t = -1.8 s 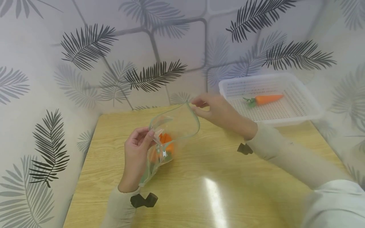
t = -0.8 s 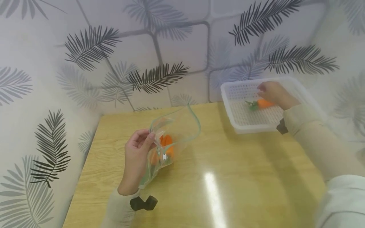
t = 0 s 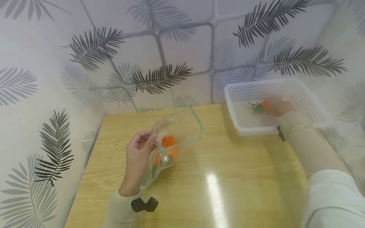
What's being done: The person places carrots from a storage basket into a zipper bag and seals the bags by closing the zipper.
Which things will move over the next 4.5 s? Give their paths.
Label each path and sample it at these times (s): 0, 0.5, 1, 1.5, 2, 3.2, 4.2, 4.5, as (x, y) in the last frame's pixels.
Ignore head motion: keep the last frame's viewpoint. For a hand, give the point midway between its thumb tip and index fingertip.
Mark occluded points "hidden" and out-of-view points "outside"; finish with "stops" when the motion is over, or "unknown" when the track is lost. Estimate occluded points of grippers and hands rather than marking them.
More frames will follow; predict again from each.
orange toy carrot with green leaves: (270, 105) (270, 105) (273, 108) (273, 111) (275, 111) (245, 77) (214, 107) (206, 111)
right hand: (255, 105) (258, 108) (259, 109) (259, 110) (259, 111) (239, 83) (209, 107) (203, 112)

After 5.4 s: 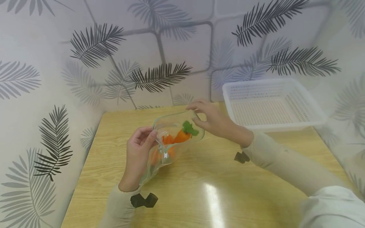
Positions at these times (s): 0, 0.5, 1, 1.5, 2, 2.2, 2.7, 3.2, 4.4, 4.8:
clear zipper bag with green seal: (171, 144) (170, 142) (175, 145) (178, 144) (188, 138) (191, 134) (195, 133) (197, 135) (200, 134) (200, 134)
orange toy carrot with green leaves: (183, 136) (180, 141) (183, 146) (185, 147) hidden hidden hidden hidden hidden hidden
left hand: (158, 130) (157, 130) (160, 132) (160, 128) (157, 137) (158, 145) (167, 138) (159, 129) (154, 117) (156, 118)
right hand: (190, 113) (203, 106) (198, 113) (204, 115) (216, 102) (220, 99) (225, 100) (237, 99) (247, 103) (246, 101)

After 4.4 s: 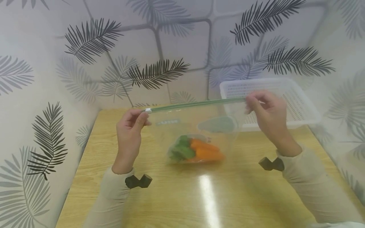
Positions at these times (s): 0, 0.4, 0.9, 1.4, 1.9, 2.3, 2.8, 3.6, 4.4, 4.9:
left hand: (151, 114) (153, 115) (157, 115) (160, 115) (161, 116) (162, 117) (161, 117) (156, 118) (153, 118) (151, 116)
right hand: (244, 101) (243, 99) (220, 95) (171, 111) (163, 113) (165, 114) (177, 113) (213, 106) (243, 105) (238, 105)

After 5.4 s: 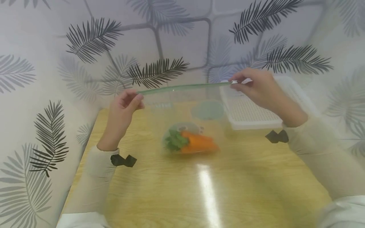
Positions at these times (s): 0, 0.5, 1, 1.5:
clear zipper bag with green seal: (189, 119) (183, 97) (189, 84) hidden
left hand: (146, 98) (146, 77) (156, 71) unknown
right hand: (228, 87) (214, 69) (219, 62) unknown

